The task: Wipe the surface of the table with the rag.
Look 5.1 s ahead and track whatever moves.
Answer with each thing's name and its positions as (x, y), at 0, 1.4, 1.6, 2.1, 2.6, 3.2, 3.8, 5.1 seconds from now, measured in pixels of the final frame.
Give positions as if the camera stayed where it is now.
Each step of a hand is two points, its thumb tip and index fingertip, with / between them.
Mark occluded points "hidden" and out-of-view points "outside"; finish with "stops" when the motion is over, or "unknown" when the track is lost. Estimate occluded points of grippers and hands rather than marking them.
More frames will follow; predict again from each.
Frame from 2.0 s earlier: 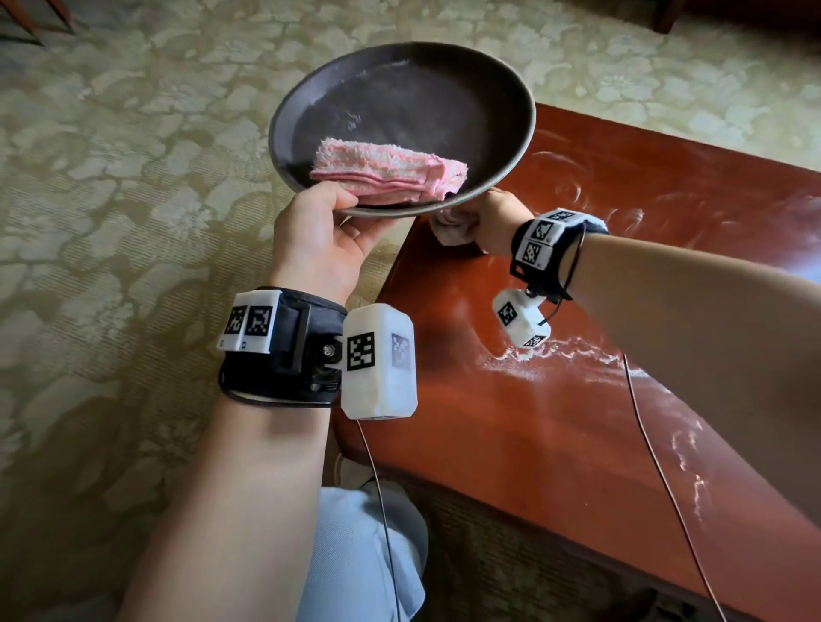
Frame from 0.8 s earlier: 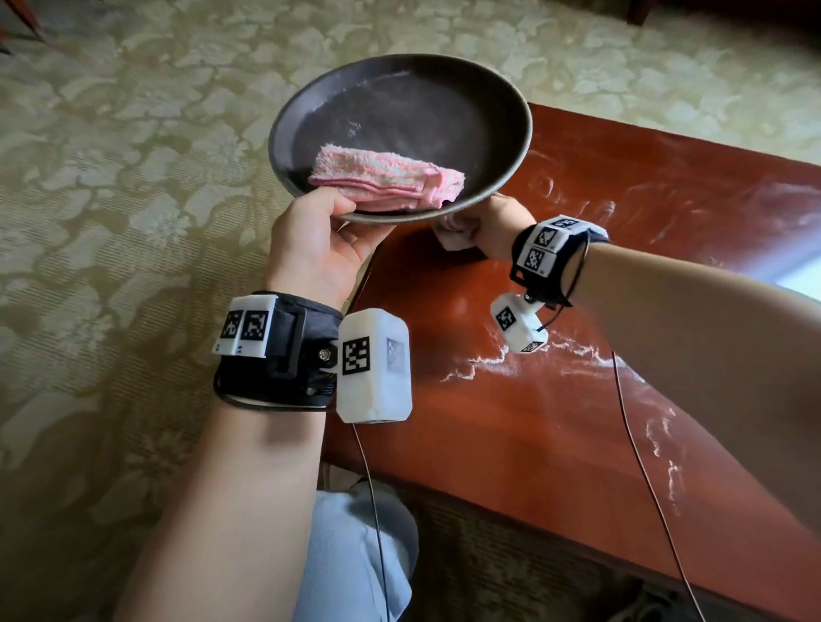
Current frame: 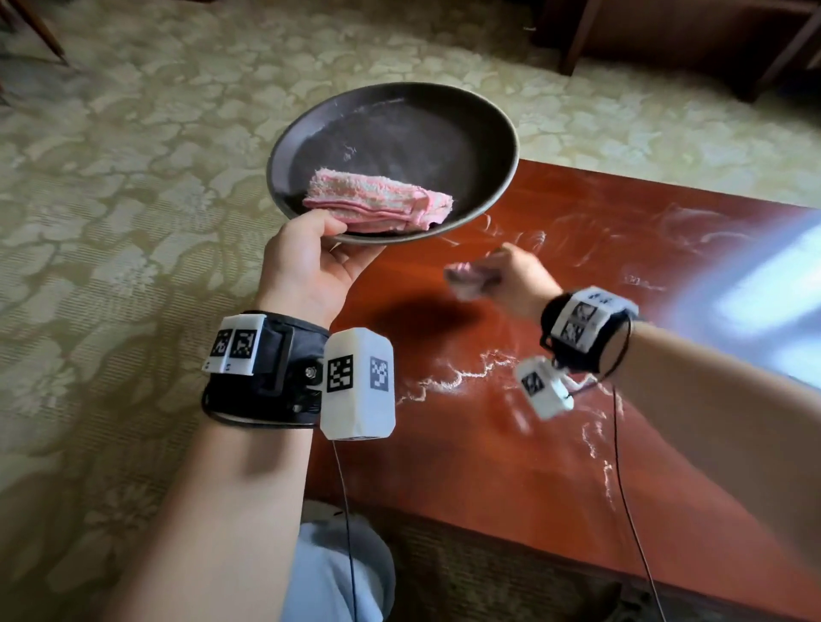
round dark tray: (393, 162) (472, 168) (474, 173) (466, 159) (430, 166) (479, 169) (485, 176) (516, 187)
crumpled pink rag: (470, 280) (605, 278) (573, 279) (511, 347) (515, 262) (506, 374) (567, 299) (533, 343)
folded pink towel: (378, 203) (453, 204) (455, 209) (447, 199) (412, 202) (458, 209) (463, 215) (492, 224)
left hand: (345, 233)/(351, 208) (415, 231)/(424, 204) (417, 233)/(428, 207) (413, 230)/(421, 199) (380, 230)/(388, 203) (420, 238)/(428, 208) (426, 243)/(435, 214) (458, 248)/(463, 219)
right hand: (457, 276)/(463, 284) (612, 286)/(612, 288) (573, 281)/(576, 293) (522, 343)/(516, 352) (532, 267)/(514, 259) (522, 365)/(508, 368) (587, 305)/(568, 307) (541, 331)/(554, 342)

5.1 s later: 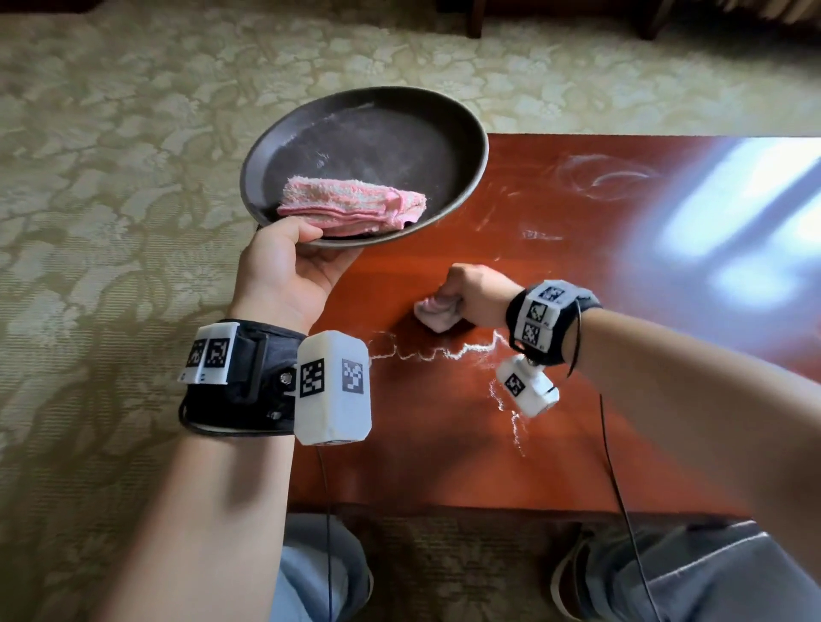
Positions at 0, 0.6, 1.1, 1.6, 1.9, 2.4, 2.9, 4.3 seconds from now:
round dark tray: (364, 165) (429, 167) (416, 174) (415, 170) (429, 161) (388, 175) (416, 185) (460, 215)
crumpled pink rag: (437, 313) (573, 250) (514, 250) (467, 310) (467, 307) (465, 250) (454, 350) (481, 380)
folded pink towel: (351, 207) (411, 206) (398, 211) (397, 209) (408, 203) (373, 214) (400, 227) (440, 269)
left hand: (319, 236)/(323, 206) (377, 234)/(385, 202) (365, 236)/(375, 207) (363, 237)/(369, 205) (372, 231)/(378, 198) (339, 241)/(343, 213) (368, 255)/(373, 226) (402, 314)/(400, 270)
right hand: (442, 301)/(458, 308) (582, 257)/(572, 264) (531, 264)/(513, 253) (490, 308)/(470, 308) (492, 312)/(473, 314) (484, 255)/(468, 250) (481, 343)/(460, 344) (508, 383)/(506, 393)

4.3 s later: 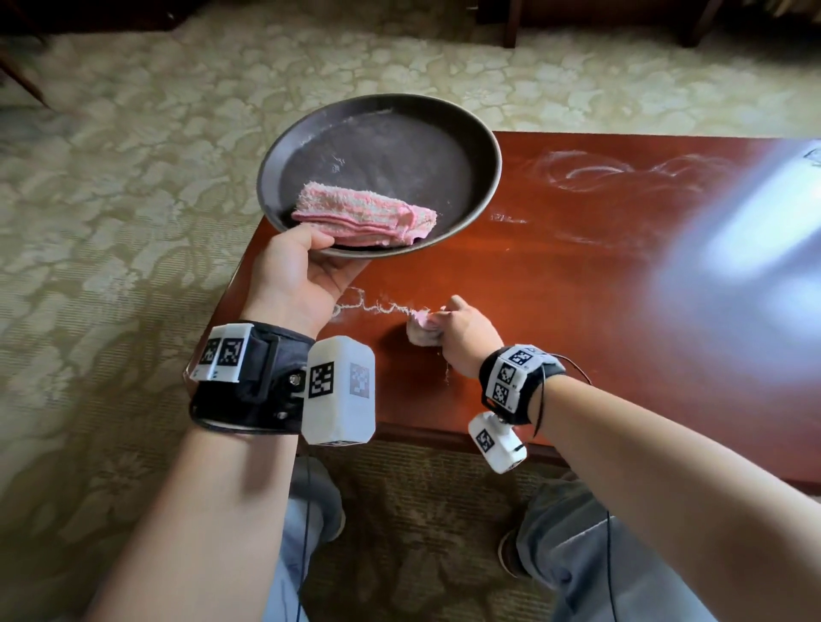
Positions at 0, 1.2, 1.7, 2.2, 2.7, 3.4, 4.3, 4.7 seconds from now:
round dark tray: (378, 174) (318, 186) (246, 196) (163, 220) (126, 234) (110, 240) (62, 254) (35, 269)
crumpled pink rag: (425, 328) (428, 281) (410, 331) (312, 255) (305, 245) (264, 321) (216, 302) (207, 337)
folded pink towel: (364, 215) (314, 225) (248, 238) (174, 258) (143, 269) (130, 273) (87, 286) (64, 300)
left hand: (331, 246)/(336, 216) (290, 253)/(294, 229) (226, 270)/(223, 247) (158, 290)/(160, 267) (126, 301)/(135, 278) (114, 305)/(129, 287) (72, 326)/(81, 301) (50, 339)/(60, 317)
right hand: (449, 335)/(442, 339) (448, 286)/(424, 282) (427, 327)/(412, 326) (322, 254)/(321, 258) (318, 248)/(309, 238) (276, 311)/(258, 313) (219, 304)/(225, 302) (215, 330)/(214, 332)

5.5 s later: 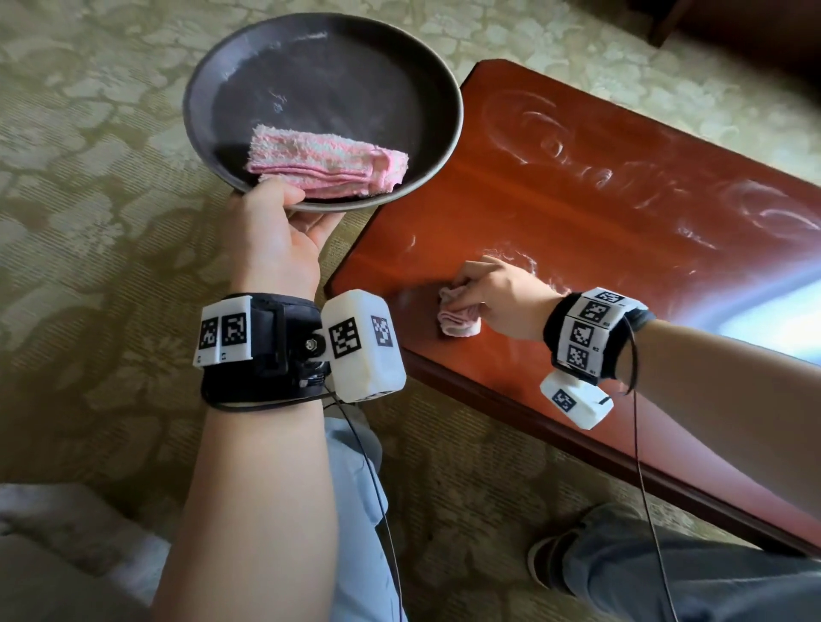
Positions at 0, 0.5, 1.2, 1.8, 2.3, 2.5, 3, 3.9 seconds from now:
round dark tray: (323, 112) (310, 109) (311, 121) (343, 131) (323, 122) (299, 122) (322, 126) (398, 125)
crumpled pink rag: (458, 314) (413, 277) (391, 256) (480, 274) (430, 253) (370, 255) (411, 284) (502, 254)
folded pink towel: (327, 163) (314, 161) (316, 170) (344, 177) (329, 168) (308, 169) (329, 173) (399, 169)
left hand: (300, 202)/(304, 178) (284, 199)/(289, 177) (292, 206)/(290, 184) (319, 210)/(315, 185) (305, 204)/(300, 177) (285, 206)/(282, 178) (305, 210)/(299, 186) (374, 201)/(373, 179)
right hand: (463, 308)/(443, 314) (413, 270)/(398, 280) (400, 251)/(378, 256) (500, 269)/(473, 275) (443, 246)/(419, 244) (388, 244)/(357, 239) (414, 276)/(406, 287) (523, 255)/(491, 245)

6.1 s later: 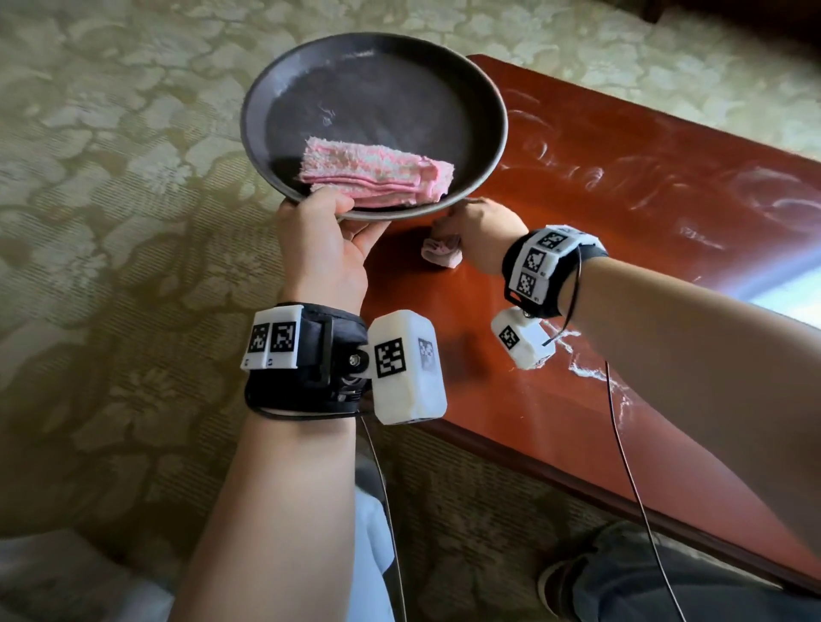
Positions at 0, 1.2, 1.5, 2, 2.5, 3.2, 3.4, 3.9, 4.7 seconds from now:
round dark tray: (373, 126) (437, 137) (448, 140) (452, 149) (442, 141) (473, 158) (475, 153) (465, 144) (460, 147)
crumpled pink rag: (441, 250) (552, 220) (539, 238) (552, 351) (486, 289) (564, 396) (561, 330) (523, 276) (506, 273)
folded pink towel: (376, 173) (431, 182) (439, 184) (443, 193) (434, 185) (462, 202) (463, 197) (455, 190) (450, 193)
left hand: (349, 213)/(347, 183) (401, 219)/(396, 189) (410, 218)/(402, 188) (415, 229)/(406, 198) (405, 222)/(405, 192) (431, 235)/(426, 204) (433, 231)/(432, 199) (425, 226)/(419, 197) (417, 227)/(425, 197)
right hand: (448, 240)/(432, 238) (547, 220)/(556, 219) (551, 239)/(543, 235) (567, 347)/(542, 343) (508, 284)/(477, 277) (569, 388)/(542, 393) (587, 327)/(551, 316) (544, 283)/(528, 275) (532, 280)/(511, 268)

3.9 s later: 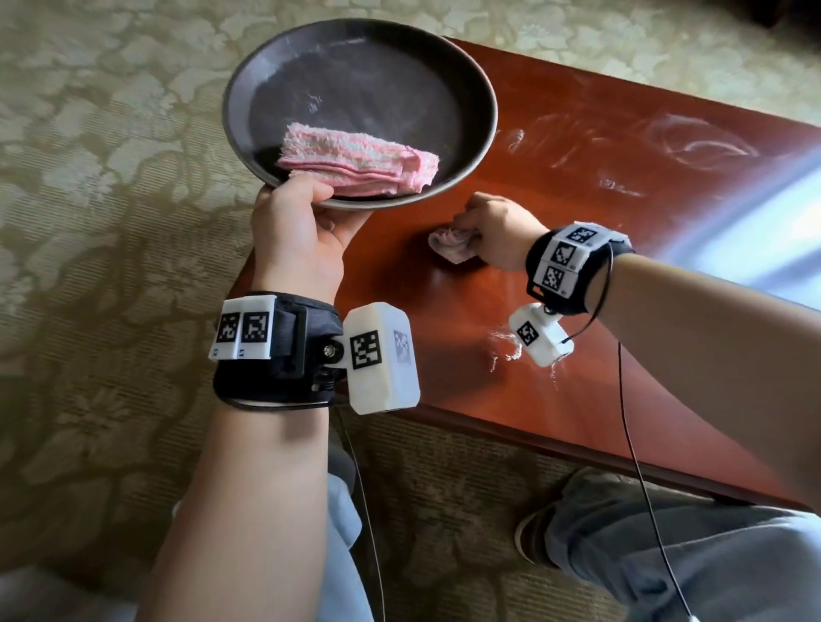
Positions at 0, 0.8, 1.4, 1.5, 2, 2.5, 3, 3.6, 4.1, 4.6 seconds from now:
round dark tray: (359, 113) (352, 115) (376, 123) (380, 120) (385, 107) (417, 118) (442, 115) (475, 151) (478, 168) (466, 205)
crumpled pink rag: (452, 244) (432, 242) (487, 320) (498, 333) (520, 190) (501, 266) (571, 264) (636, 233) (580, 263) (515, 328)
folded pink towel: (358, 162) (351, 165) (373, 172) (378, 170) (381, 157) (406, 172) (424, 176) (458, 200) (461, 218) (443, 266)
left hand: (331, 202)/(324, 174) (323, 203)/(328, 172) (345, 211)/(350, 180) (350, 208)/(349, 174) (354, 196)/(354, 164) (376, 208)/(375, 171) (394, 214)/(391, 175) (430, 231)/(431, 195) (432, 252)/(435, 217) (404, 304)/(411, 261)
right hand: (472, 248)/(457, 243) (457, 246)/(436, 237) (485, 315)/(476, 321) (512, 322)/(486, 322) (523, 194)/(526, 201) (518, 267)/(512, 274) (582, 272)/(562, 277) (644, 256)/(640, 244) (593, 306)/(586, 274) (541, 364)/(527, 350)

